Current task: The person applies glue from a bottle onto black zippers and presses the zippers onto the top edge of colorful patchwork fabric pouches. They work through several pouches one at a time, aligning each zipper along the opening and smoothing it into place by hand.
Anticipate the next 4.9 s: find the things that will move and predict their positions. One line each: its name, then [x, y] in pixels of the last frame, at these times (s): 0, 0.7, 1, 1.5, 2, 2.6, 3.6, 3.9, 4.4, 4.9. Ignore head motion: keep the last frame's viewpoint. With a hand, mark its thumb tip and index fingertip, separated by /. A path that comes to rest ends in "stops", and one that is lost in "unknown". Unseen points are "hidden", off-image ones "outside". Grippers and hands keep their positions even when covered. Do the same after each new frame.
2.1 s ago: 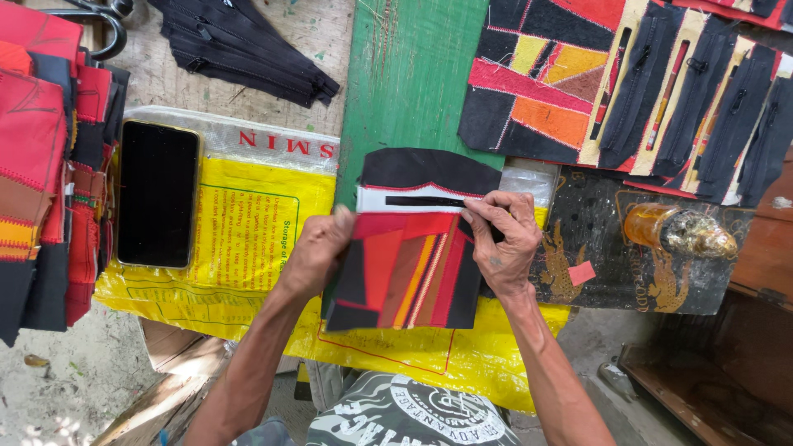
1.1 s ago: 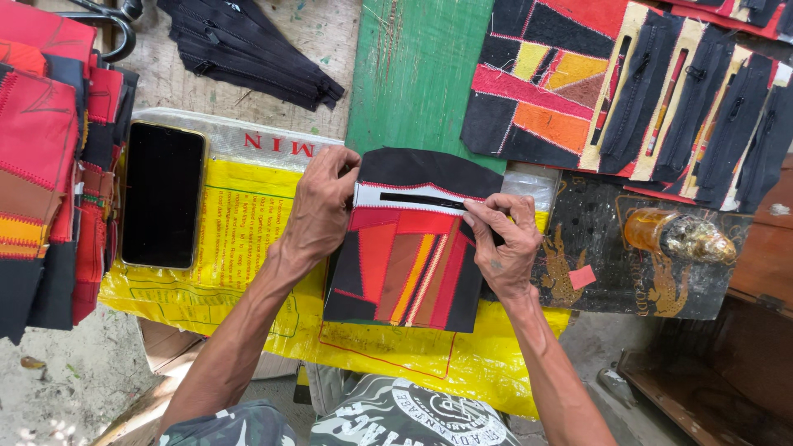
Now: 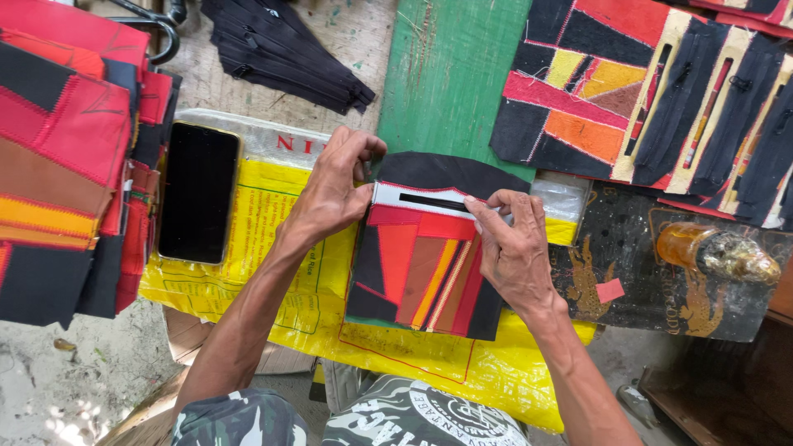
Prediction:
left hand: [382, 186]/[381, 153] [379, 191]/[386, 149] [380, 188]/[384, 147] [382, 190]/[384, 145] [383, 189]/[384, 144] [379, 188]/[384, 145] [390, 196]/[395, 185] [417, 205]/[423, 193] [430, 193]/[440, 180] [389, 183]/[377, 165]
right hand: [479, 223]/[467, 201] [462, 217]/[446, 200] [460, 220]/[443, 198] [435, 214]/[447, 182] [437, 215]/[426, 194] [419, 210]/[422, 193] [436, 205]/[433, 186] [449, 214]/[448, 199] [497, 217]/[502, 198] [504, 212]/[529, 185]

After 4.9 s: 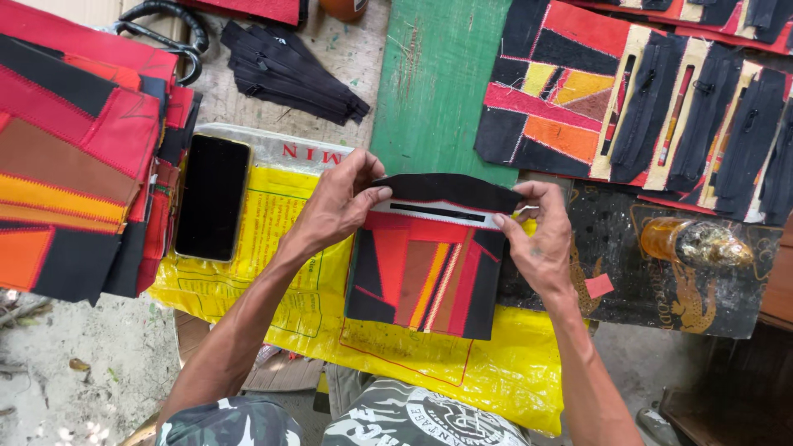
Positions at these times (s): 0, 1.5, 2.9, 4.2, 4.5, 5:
patchwork pouch panel with white-trimmed zipper slot: [428, 254] [469, 258] [441, 246] [456, 171] stops
left hand: [388, 190]/[377, 174] [383, 291]/[390, 279] [394, 193]/[383, 167] [449, 295]/[446, 242] [412, 285]/[403, 239] [430, 226]/[418, 221]
right hand: [499, 216]/[520, 190] [495, 289]/[501, 267] [512, 213]/[531, 172] [473, 273]/[467, 244] [493, 273]/[495, 243] [501, 227]/[514, 210]

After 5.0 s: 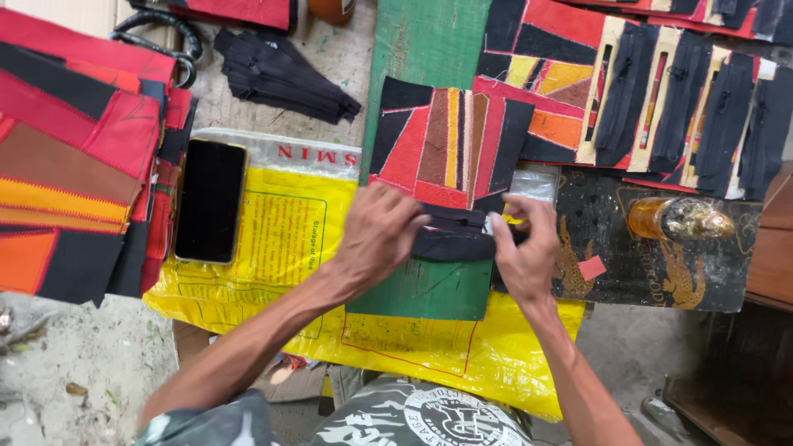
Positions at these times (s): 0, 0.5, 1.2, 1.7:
patchwork pouch panel with white-trimmed zipper slot: [446, 170] [446, 171] [462, 171] [462, 171]
left hand: [426, 221]/[414, 217] [453, 215]/[444, 201] [418, 209]/[396, 199] [394, 204]/[380, 191]
right hand: [495, 219]/[507, 201] [472, 214]/[498, 191] [495, 224]/[511, 198] [502, 223]/[510, 198]

